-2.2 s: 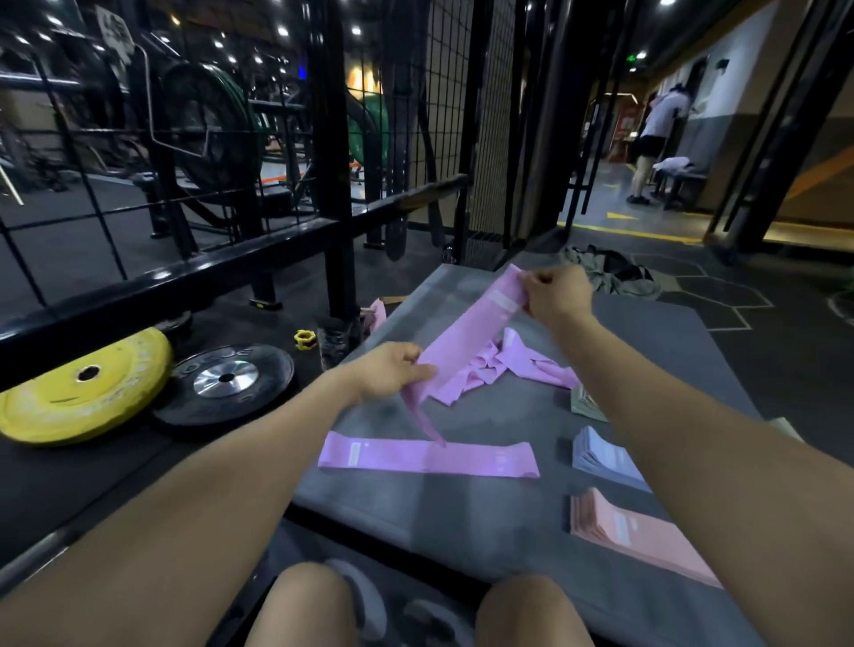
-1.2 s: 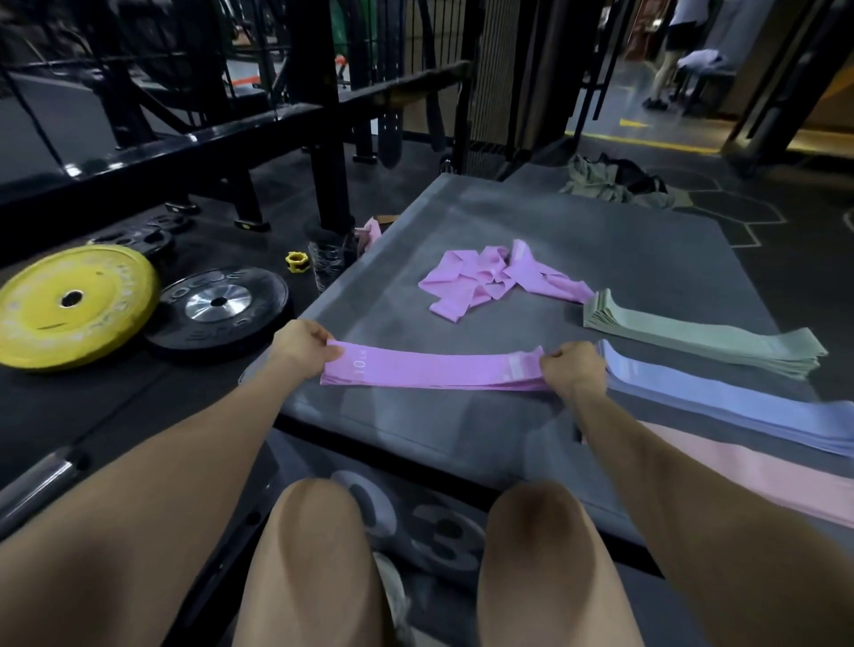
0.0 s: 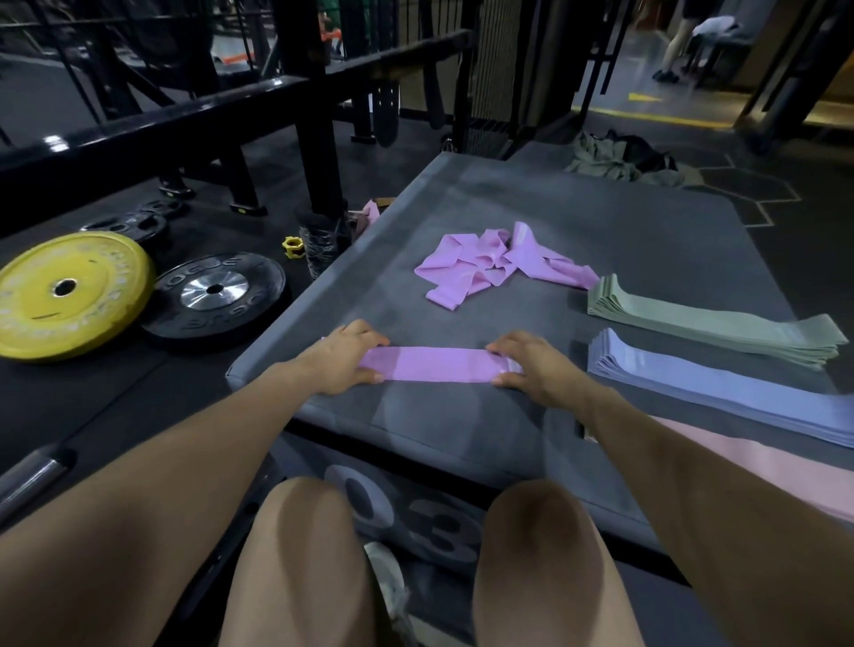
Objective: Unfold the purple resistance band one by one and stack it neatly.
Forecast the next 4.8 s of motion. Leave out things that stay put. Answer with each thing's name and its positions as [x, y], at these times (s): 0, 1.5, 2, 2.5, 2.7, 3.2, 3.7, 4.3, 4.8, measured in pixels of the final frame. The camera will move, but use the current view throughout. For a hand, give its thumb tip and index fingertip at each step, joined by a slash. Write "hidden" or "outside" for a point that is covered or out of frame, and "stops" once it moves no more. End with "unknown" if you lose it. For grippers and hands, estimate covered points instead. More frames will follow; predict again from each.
purple resistance band: hidden [468, 227] [454, 217] [457, 205] [461, 201] [450, 205] [463, 189] [473, 255] [449, 324]
left hand: [381, 379]/[385, 342] [457, 219]/[453, 217] [429, 138]/[430, 146] [457, 72]/[442, 90] [466, 78]/[463, 83] [465, 88]/[473, 78] [487, 126]/[478, 103] [395, 283]/[380, 294] [368, 323]/[347, 332]
right hand: [490, 381]/[487, 347] [485, 198]/[471, 193] [483, 145]/[467, 136] [469, 101]/[463, 102] [468, 91]/[469, 92] [462, 46]/[461, 99] [501, 75]/[501, 87] [590, 203]/[590, 212] [569, 309]/[569, 310]

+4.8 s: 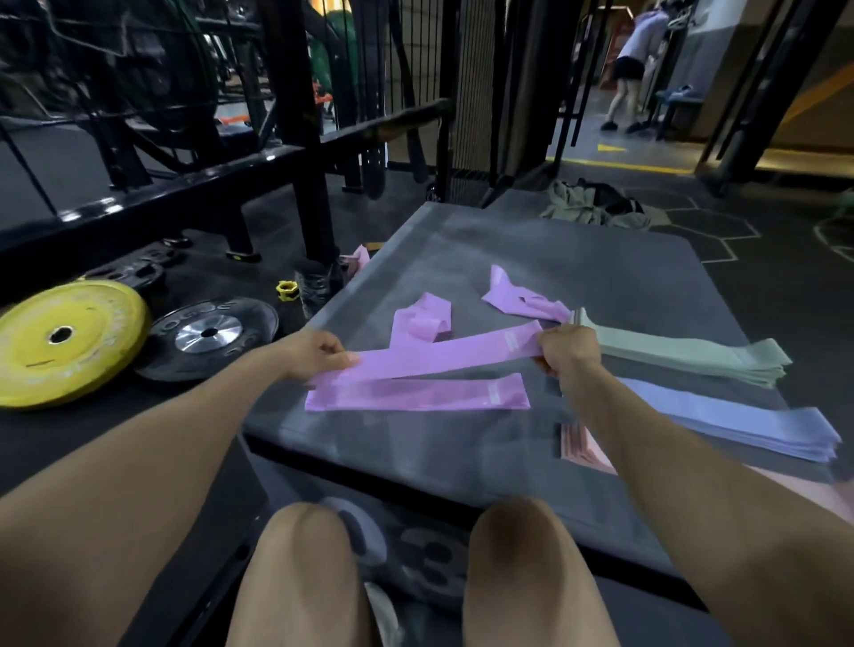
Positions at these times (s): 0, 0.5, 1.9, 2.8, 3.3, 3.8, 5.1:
purple resistance band: [434, 356] [420, 394] stops
purple resistance band: [422, 321] [422, 321] [422, 321] [422, 321] [422, 321] [423, 315] [388, 243]
left hand: [359, 358]/[340, 367] [333, 375]/[331, 374] [320, 384]/[311, 380] [392, 418]/[390, 366] [397, 374]/[391, 351] [409, 325]/[408, 311] [380, 156]/[378, 178]
right hand: [542, 340]/[540, 340] [533, 360]/[535, 373] [523, 375]/[530, 388] [462, 416]/[458, 372] [460, 362]/[462, 344] [450, 329]/[439, 322] [418, 185]/[426, 181]

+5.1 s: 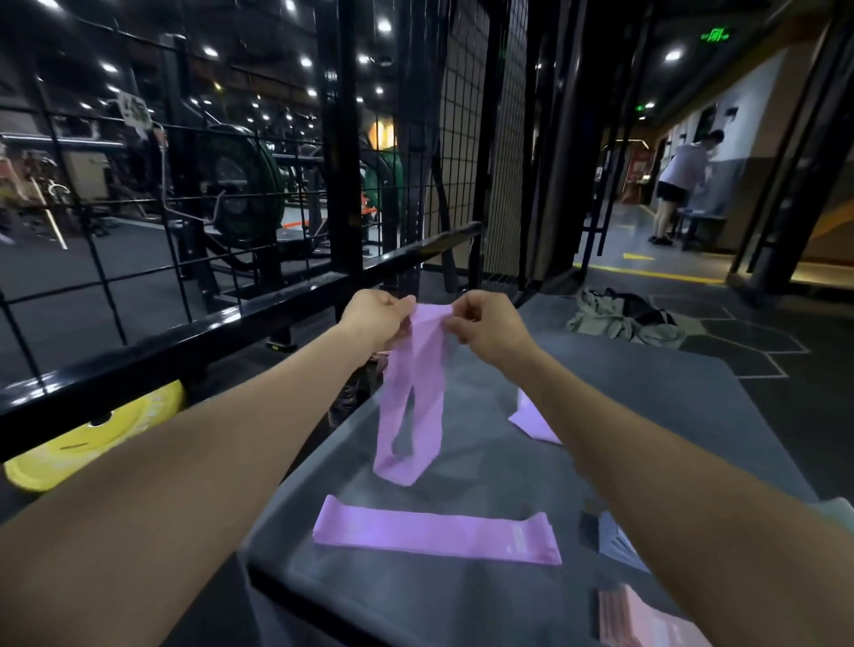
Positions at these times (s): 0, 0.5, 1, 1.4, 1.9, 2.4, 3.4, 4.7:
purple resistance band: [414, 390] [456, 389] [434, 402] [463, 400] [487, 398] [461, 441] [436, 530] [444, 533]
left hand: [413, 297]/[410, 316] [437, 298]/[437, 301] [445, 297]/[452, 317] [473, 355]/[472, 334] [496, 368]/[501, 359] [382, 478]/[366, 480] [332, 501]/[325, 503] [407, 556]/[414, 500]
right hand: [447, 324]/[454, 325] [453, 302]/[459, 298] [456, 299]/[459, 317] [492, 296]/[489, 309] [505, 312]/[500, 322] [572, 382]/[575, 400] [548, 512]/[558, 521] [477, 561]/[476, 507]

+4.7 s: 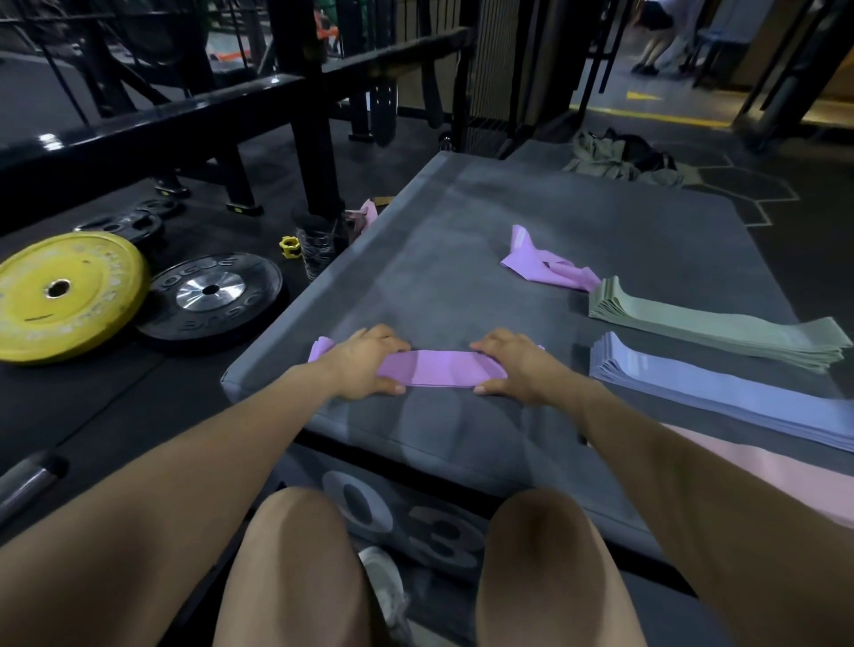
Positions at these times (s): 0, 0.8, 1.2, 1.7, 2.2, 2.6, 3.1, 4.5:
purple resistance band: [544, 264] [544, 264] [536, 252] [520, 240] [461, 182] [399, 181] [392, 149] [410, 199]
left hand: [402, 389]/[406, 341] [492, 286]/[483, 265] [497, 269]/[487, 255] [484, 233]/[470, 201] [418, 171]/[419, 176] [358, 70]/[369, 81] [390, 76]/[377, 46] [432, 93]/[441, 80]
right hand: [471, 389]/[469, 343] [539, 282]/[538, 260] [542, 272]/[562, 256] [519, 220]/[502, 216] [469, 114]/[455, 106] [434, 99]/[420, 86] [429, 46]/[429, 39] [435, 53]/[452, 70]

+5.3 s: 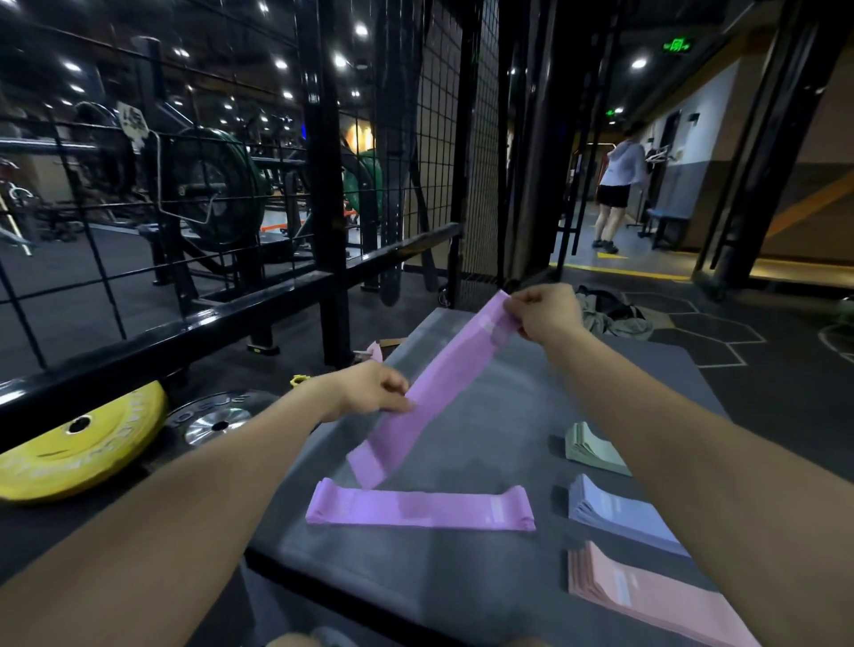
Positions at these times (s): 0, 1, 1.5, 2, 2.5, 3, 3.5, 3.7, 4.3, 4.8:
purple resistance band: [435, 387] [428, 465] [424, 505] [424, 507] [420, 509] hidden hidden hidden hidden hidden
stack of purple resistance bands: hidden hidden hidden hidden hidden [418, 508] [417, 509] [411, 505] [391, 496] [411, 501]
left hand: [417, 411]/[398, 413] [329, 465]/[328, 459] [326, 484]/[320, 478] [329, 492]/[319, 488] [329, 497]/[312, 492] [333, 498]/[305, 501] [330, 492]/[313, 501] [330, 479]/[320, 478] [388, 454]/[374, 450] [446, 492]/[432, 489]
right hand: [505, 306]/[503, 312] [537, 449]/[543, 450] [527, 478]/[535, 487] [534, 492]/[543, 498] [537, 494]/[546, 488] [443, 505]/[435, 499] [448, 511]/[438, 504] [446, 507]/[436, 500] [444, 489]/[428, 485] [470, 513]/[457, 502]

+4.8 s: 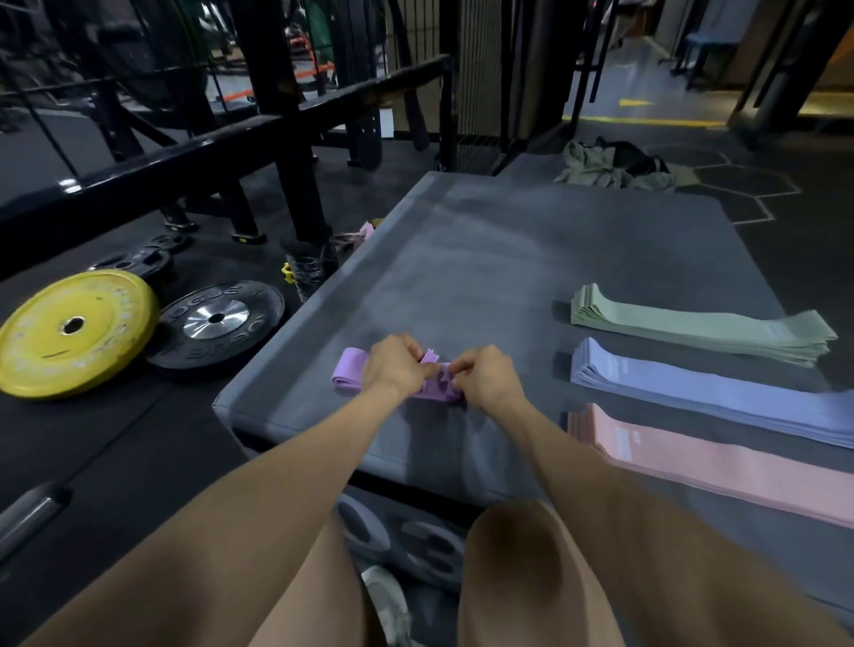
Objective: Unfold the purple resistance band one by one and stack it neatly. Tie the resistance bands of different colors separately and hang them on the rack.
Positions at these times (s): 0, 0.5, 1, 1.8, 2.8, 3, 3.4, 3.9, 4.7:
stack of pink resistance bands: [714, 462] [714, 462] [714, 462] [696, 457] [634, 442] [623, 435] [707, 463] [718, 466] [654, 448]
left hand: [438, 364]/[423, 362] [415, 379]/[429, 371] [406, 374]/[425, 360] [608, 423]/[573, 400] [537, 389]/[529, 381] [589, 360]/[572, 359] [754, 458]/[708, 436] [721, 465]/[735, 459] [585, 362]/[550, 354]
right hand: [465, 383]/[451, 373] [466, 390]/[451, 376] [470, 383]/[457, 370] [728, 467]/[720, 445] [718, 470]/[701, 451] [730, 463]/[713, 441] [790, 482]/[772, 461] [807, 478]/[784, 461] [738, 396]/[721, 386]

